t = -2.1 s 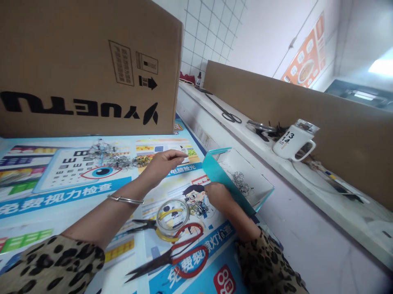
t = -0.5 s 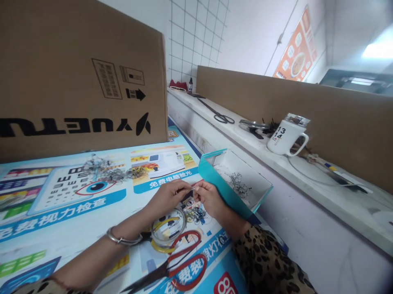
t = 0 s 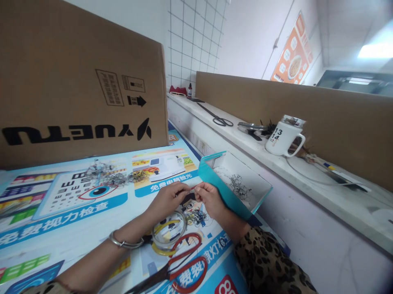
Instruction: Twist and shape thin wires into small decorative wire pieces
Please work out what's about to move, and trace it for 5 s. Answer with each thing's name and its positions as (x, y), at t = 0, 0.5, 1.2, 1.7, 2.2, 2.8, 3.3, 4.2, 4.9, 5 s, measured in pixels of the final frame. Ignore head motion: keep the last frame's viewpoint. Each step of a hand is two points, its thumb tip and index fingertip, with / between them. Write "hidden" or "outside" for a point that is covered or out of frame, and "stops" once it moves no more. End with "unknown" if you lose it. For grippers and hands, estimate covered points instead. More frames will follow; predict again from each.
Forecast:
thin silver wire piece: (192, 189) (193, 189) (192, 189) (192, 190) (191, 189) (192, 191) (189, 193) (182, 189) (178, 190) (177, 190)
left hand: (187, 191)/(192, 193) (188, 192)/(193, 193) (187, 192)/(192, 193) (186, 193)/(191, 195) (188, 192)/(192, 192) (191, 195)/(193, 197) (190, 195)/(187, 203) (177, 189)/(177, 191) (176, 192)/(176, 195) (175, 192)/(175, 196)
right hand: (198, 189)/(198, 191) (197, 190)/(197, 191) (196, 190)/(196, 192) (196, 191)/(195, 193) (197, 191)/(195, 193) (195, 193)/(194, 194) (192, 194)/(191, 195) (193, 194)/(195, 188) (215, 181)/(215, 169) (218, 182)/(217, 172)

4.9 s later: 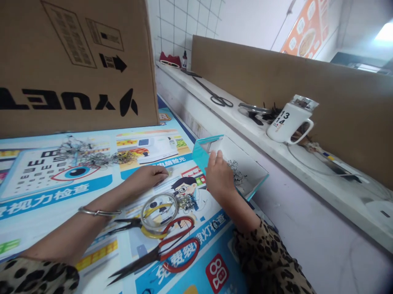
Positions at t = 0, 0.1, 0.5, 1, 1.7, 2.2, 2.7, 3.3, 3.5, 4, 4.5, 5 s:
teal cardboard box: (233, 167) (233, 167) (222, 163) (220, 161) (221, 168) stops
coil of silver wire: (160, 212) (160, 212) (160, 212) (160, 212) (154, 219) (177, 177) (178, 174) stops
thin silver wire piece: (170, 174) (169, 174) (166, 172) (165, 165) (174, 155) hidden hidden (41, 273) (46, 264) outside outside outside
left hand: (167, 176)/(167, 180) (167, 176)/(167, 180) (164, 175)/(164, 179) (163, 166)/(162, 167) (171, 156)/(172, 158) unknown
right hand: (211, 167)/(211, 154) (214, 168)/(213, 157) (212, 169)/(207, 163) (198, 168)/(192, 161) (157, 235)/(157, 231) (181, 186)/(178, 186) (184, 208)/(178, 205) (172, 213)/(167, 210) (145, 219)/(140, 219) outside outside (24, 179)/(39, 180)

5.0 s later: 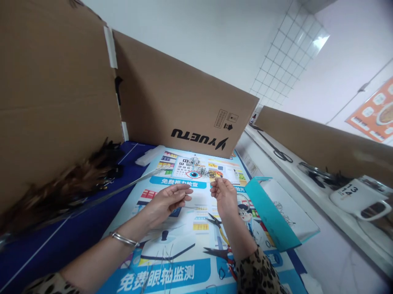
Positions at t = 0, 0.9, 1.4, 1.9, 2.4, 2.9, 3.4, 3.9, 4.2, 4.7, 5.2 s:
thin silver wire piece: (201, 188) (192, 186) (195, 185) (191, 186) (191, 187) (191, 188) (194, 194) (191, 187) stops
left hand: (185, 192)/(188, 186) (177, 184)/(179, 181) (179, 185)/(177, 180) (174, 183)/(175, 181) (178, 185)/(178, 183) (177, 187)/(178, 180) (182, 195)/(184, 192) (176, 187)/(174, 188) (176, 188)/(173, 187) (174, 187)/(173, 188) (174, 188)/(172, 185)
right hand: (220, 180)/(217, 181) (212, 184)/(210, 185) (215, 183)/(213, 184) (213, 185)/(210, 186) (208, 188)/(206, 190) (208, 189)/(206, 190) (208, 189)/(207, 191) (213, 185)/(210, 185) (210, 187)/(207, 186) (214, 185)/(212, 183) (215, 184)/(214, 182)

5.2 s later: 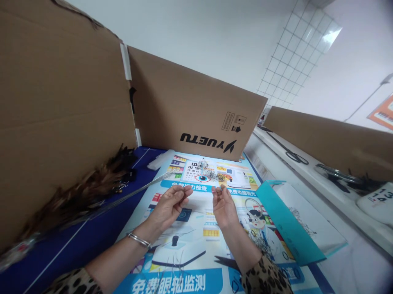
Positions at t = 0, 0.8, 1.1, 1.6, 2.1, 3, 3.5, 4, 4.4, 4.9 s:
yellow-handled pliers: hidden hidden hidden (233, 226) (233, 226) (233, 226) (233, 226) (228, 228) (218, 214) (211, 214)
thin silver wire piece: (202, 190) (203, 189) (201, 192) (193, 207) (194, 211) (193, 216) (195, 214) (191, 203) (194, 202) (195, 201)
left hand: (184, 192)/(182, 189) (183, 188)/(183, 189) (183, 188)/(184, 191) (186, 203)/(187, 207) (190, 212)/(191, 214) (191, 222)/(187, 229) unknown
right hand: (224, 188)/(223, 186) (226, 186)/(227, 187) (221, 189)/(221, 189) (203, 206)/(201, 207) (200, 215)/(194, 217) (197, 216)/(192, 217) (200, 216)/(195, 213) (228, 232)/(227, 227) (216, 216)/(217, 217) (216, 210)/(205, 205)

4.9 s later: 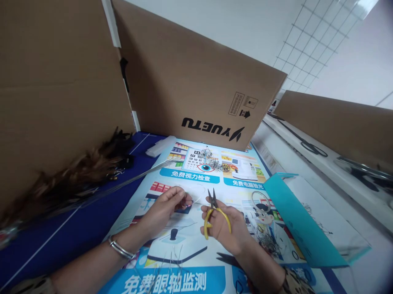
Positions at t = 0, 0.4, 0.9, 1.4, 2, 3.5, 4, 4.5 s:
yellow-handled pliers: (215, 210) (208, 216) (217, 207) (214, 214) (214, 216) (206, 214) (207, 217) (208, 217)
left hand: (186, 192)/(187, 200) (186, 193)/(187, 200) (188, 199)/(188, 204) (189, 198)/(185, 211) (182, 189)/(189, 192) (191, 214)/(195, 213) (192, 211)/(191, 212) (192, 210)/(191, 212)
right hand: (221, 206)/(208, 199) (207, 216)/(202, 217) (213, 211)/(214, 201) (210, 216)/(210, 208) (208, 216)/(207, 211) (204, 219)/(203, 215) stops

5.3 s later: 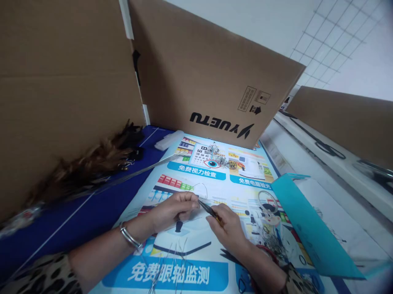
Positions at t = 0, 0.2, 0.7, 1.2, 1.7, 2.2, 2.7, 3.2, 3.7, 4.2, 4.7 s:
yellow-handled pliers: (216, 216) (215, 215) (216, 214) (216, 216) (216, 214) (211, 219) (210, 232) (213, 234) (215, 226) (213, 223) (210, 223)
thin silver wire piece: (200, 191) (200, 190) (199, 188) (198, 189) (198, 188) (195, 203) (188, 217) (193, 218) (199, 203) stops
left hand: (198, 206)/(195, 208) (197, 204)/(195, 207) (195, 203)/(195, 207) (195, 205)/(194, 207) (196, 204)/(193, 208) (193, 209)/(191, 211) (193, 219)/(191, 222) (195, 220)/(192, 222) (192, 207)/(199, 193) (191, 195)/(196, 199) (194, 196)/(190, 208)
right hand: (210, 218)/(208, 213) (211, 217)/(209, 211) (211, 216)/(210, 212) (210, 217)/(209, 212) (212, 217)/(211, 212) (209, 223)/(205, 228) (210, 231)/(205, 244) (216, 228)/(206, 246) (219, 221)/(208, 235) (213, 221)/(206, 232) (210, 223)/(205, 233)

